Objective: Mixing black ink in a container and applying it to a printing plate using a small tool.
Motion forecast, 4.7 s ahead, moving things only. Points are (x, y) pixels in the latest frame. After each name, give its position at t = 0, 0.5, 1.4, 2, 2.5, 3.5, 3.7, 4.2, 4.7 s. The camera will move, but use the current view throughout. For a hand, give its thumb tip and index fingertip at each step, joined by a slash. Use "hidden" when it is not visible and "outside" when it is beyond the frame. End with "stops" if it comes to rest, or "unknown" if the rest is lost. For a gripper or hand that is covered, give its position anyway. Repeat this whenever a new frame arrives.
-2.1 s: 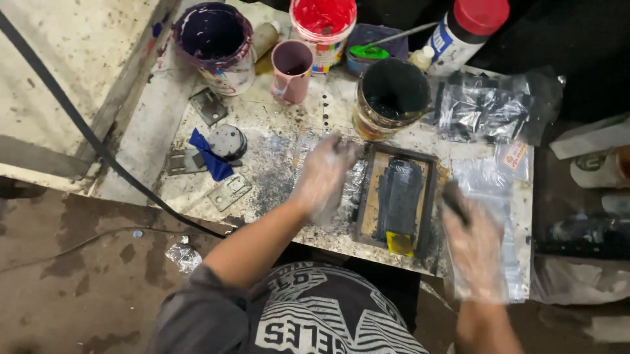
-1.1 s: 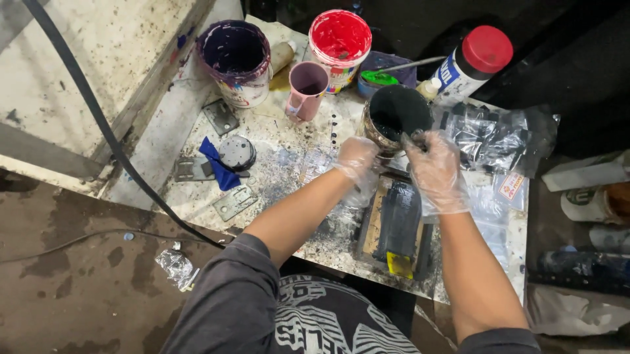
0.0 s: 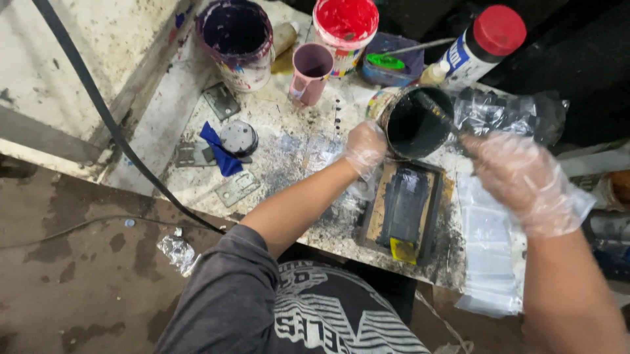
black ink bucket: (411, 121) (416, 131) (416, 138) (416, 139) (416, 143) (410, 136) (411, 138) stops
ink-coated stirring stick: (448, 122) (457, 156) (450, 168) (435, 175) (422, 168) (409, 157) (418, 165) (430, 163) (413, 172)
left hand: (381, 138)/(384, 147) (381, 141)/(381, 149) (384, 148)/(384, 152) (382, 150)/(382, 155) (378, 155)/(380, 158) (373, 156)/(376, 156) (371, 157)/(374, 157) (373, 160)/(378, 159) (376, 156)/(377, 160)
right hand: (480, 159)/(470, 147) (484, 168)/(470, 163) (457, 179)/(455, 179) (442, 182)/(445, 186) (427, 180)/(429, 183) (427, 174)/(428, 169) (423, 180)/(424, 173) (435, 185)/(438, 185) (420, 180)/(421, 177)

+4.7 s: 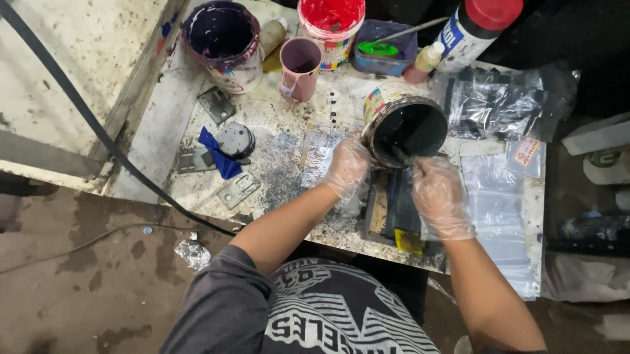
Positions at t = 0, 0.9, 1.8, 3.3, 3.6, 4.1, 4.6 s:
ink-coated stirring stick: (408, 160) (409, 151) (429, 149) (422, 156) (431, 156) (440, 172) (453, 205)
left hand: (367, 148)/(370, 152) (369, 147)/(372, 152) (372, 143)/(376, 147) (373, 143)/(374, 151) (377, 133)/(377, 138) (378, 137)/(376, 138) (366, 141)/(374, 130)
right hand: (416, 168)/(417, 165) (421, 164)/(419, 165) (440, 166)/(438, 163) (432, 166)/(431, 165) (458, 184)/(453, 179) (477, 195)/(474, 195) (498, 242)/(492, 236)

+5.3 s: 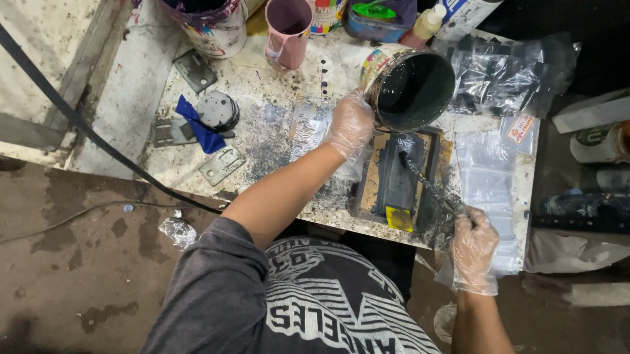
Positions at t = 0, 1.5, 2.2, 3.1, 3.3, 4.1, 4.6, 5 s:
black ink bucket: (408, 88) (408, 87) (408, 79) (401, 46) (402, 40) (400, 58) stops
ink-coated stirring stick: (436, 189) (454, 190) (439, 111) (432, 68) (440, 47) (447, 44) stops
small yellow squeegee: (399, 218) (399, 218) (399, 218) (390, 219) (394, 210) (411, 142) (405, 147) (411, 140)
left hand: (372, 105)/(371, 98) (363, 113)/(372, 99) (359, 101)/(362, 88) (361, 74)/(363, 79) (359, 71)/(361, 78) (368, 215)/(366, 184) (360, 208)/(365, 184) (333, 189)/(338, 171)
right hand: (461, 216)/(456, 213) (487, 216)/(482, 216) (444, 109)/(449, 89) (407, 228)/(396, 209) (425, 219)/(416, 212) (419, 151)/(420, 144) (413, 154)/(417, 151) (421, 147)/(421, 140)

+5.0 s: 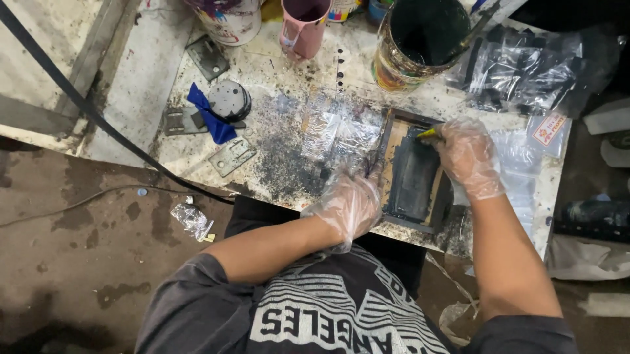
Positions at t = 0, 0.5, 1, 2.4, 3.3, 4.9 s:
small yellow squeegee: (427, 135) (422, 140) (427, 131) (421, 153) (427, 141) (413, 190)
left hand: (342, 184)/(348, 166) (315, 185)/(319, 172) (318, 178)/(319, 168) (365, 196)/(355, 186) (372, 201)/(373, 186) (374, 200)/(372, 190)
right hand: (438, 143)/(438, 136) (434, 146)/(431, 146) (435, 138)/(435, 132) (433, 158)/(442, 173) (441, 143)/(436, 157) (426, 198)/(426, 198)

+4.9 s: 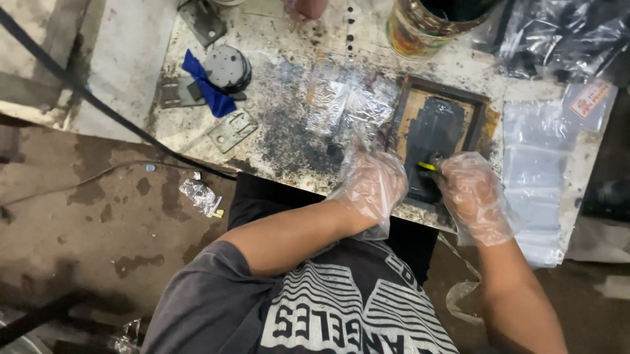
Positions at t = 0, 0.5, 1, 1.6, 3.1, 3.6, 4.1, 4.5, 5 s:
small yellow squeegee: (427, 167) (437, 159) (433, 141) (437, 106) (431, 171) (438, 131) (432, 133) (430, 151) (422, 182)
left hand: (384, 178)/(383, 167) (390, 197)/(395, 197) (395, 166)/(383, 153) (394, 161)/(388, 150) (390, 159)/(383, 151) (386, 170)/(370, 168) (362, 163)/(347, 151) (371, 165)/(367, 152) (374, 157)/(375, 150)
right hand: (441, 176)/(441, 176) (446, 158)/(450, 182) (445, 149)/(445, 151) (450, 115)/(447, 113) (448, 182)/(441, 175) (455, 143)/(450, 139) (445, 142)/(445, 135) (439, 160)/(441, 165) (438, 191)/(436, 190)

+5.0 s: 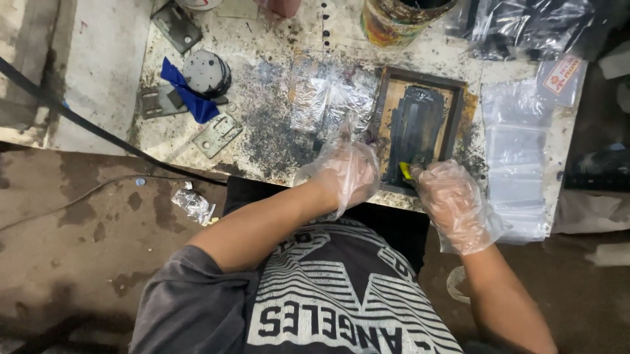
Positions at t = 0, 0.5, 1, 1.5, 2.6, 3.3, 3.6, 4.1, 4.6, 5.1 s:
small yellow squeegee: (407, 172) (409, 183) (404, 184) (410, 188) (410, 188) (410, 188) (410, 188) (404, 189) (358, 179) (366, 174)
wooden screen printing frame: (415, 134) (415, 134) (415, 134) (415, 134) (415, 134) (415, 134) (416, 138) (410, 137) (357, 123) (367, 121)
left hand: (355, 151)/(354, 144) (353, 155)/(370, 141) (354, 152)/(354, 149) (361, 128)/(388, 133) (345, 143)/(351, 145) (358, 175)/(356, 181) (366, 178)/(359, 183) (353, 176)/(348, 177) (323, 159)/(305, 167) (323, 156)/(311, 161)
right hand: (422, 179)/(420, 179) (448, 207)/(447, 198) (413, 195)/(420, 198) (443, 204)/(459, 193) (480, 169)/(476, 161) (459, 172)/(451, 165) (456, 175)/(452, 169) (456, 173)/(459, 169) (446, 165)/(455, 170) (455, 175)/(445, 163)

